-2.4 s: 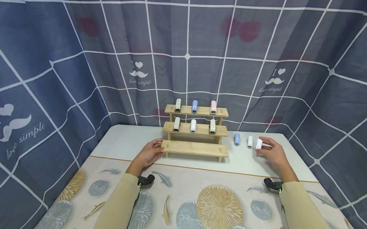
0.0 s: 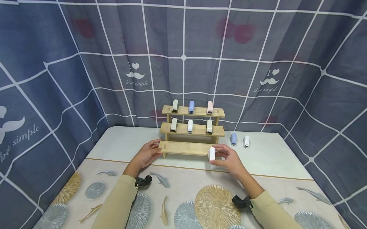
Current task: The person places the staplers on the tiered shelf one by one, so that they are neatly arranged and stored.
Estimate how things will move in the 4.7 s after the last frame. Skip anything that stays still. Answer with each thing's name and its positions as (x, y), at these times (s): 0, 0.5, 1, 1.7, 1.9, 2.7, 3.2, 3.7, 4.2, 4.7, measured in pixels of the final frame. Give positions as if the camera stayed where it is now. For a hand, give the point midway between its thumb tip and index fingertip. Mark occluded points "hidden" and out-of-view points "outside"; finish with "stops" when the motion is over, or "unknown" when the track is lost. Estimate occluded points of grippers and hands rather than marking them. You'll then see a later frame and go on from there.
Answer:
white mini stapler: (212, 154) (199, 154) (185, 150) (175, 144) (173, 143) stops
right hand: (211, 155) (197, 155) (183, 152) (172, 145) (170, 145) (169, 145) (173, 145) (193, 148) (217, 146) (237, 141)

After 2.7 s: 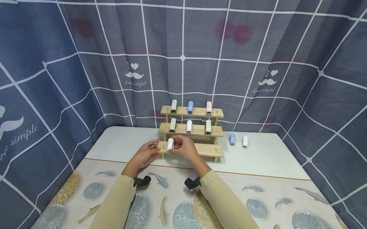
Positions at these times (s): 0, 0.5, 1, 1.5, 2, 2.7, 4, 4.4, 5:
right hand: (168, 146) (172, 145) (192, 149) (215, 146) (236, 141) (245, 138) (245, 141) stops

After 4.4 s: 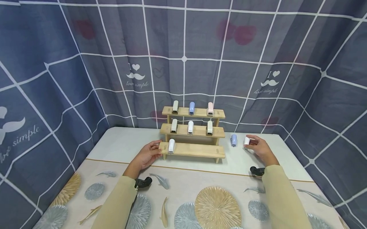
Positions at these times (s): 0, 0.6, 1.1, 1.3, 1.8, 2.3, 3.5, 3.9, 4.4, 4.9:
white mini stapler: (247, 142) (246, 142) (246, 143) (244, 143) (241, 145) (237, 146) (223, 151) (216, 152) (205, 152) (194, 148)
right hand: (246, 142) (245, 142) (244, 142) (243, 143) (240, 146) (237, 147) (222, 152) (214, 153) (203, 153) (192, 149)

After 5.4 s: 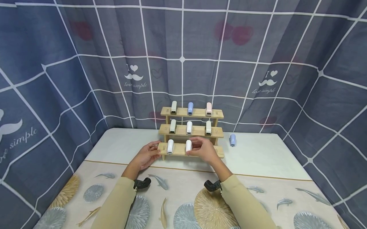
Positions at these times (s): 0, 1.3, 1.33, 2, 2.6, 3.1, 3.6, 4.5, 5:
right hand: (186, 147) (192, 147) (193, 147) (214, 147) (228, 141) (232, 139) stops

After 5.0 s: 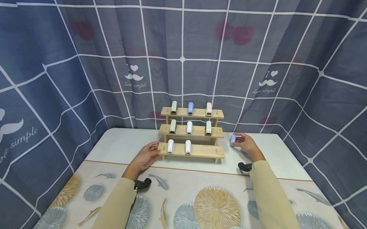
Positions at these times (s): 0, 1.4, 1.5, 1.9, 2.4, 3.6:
blue mini stapler: (233, 139) (229, 143) (229, 144) (229, 146) (228, 148) (214, 148)
right hand: (232, 140) (229, 145) (229, 145) (230, 148) (228, 148) (214, 149)

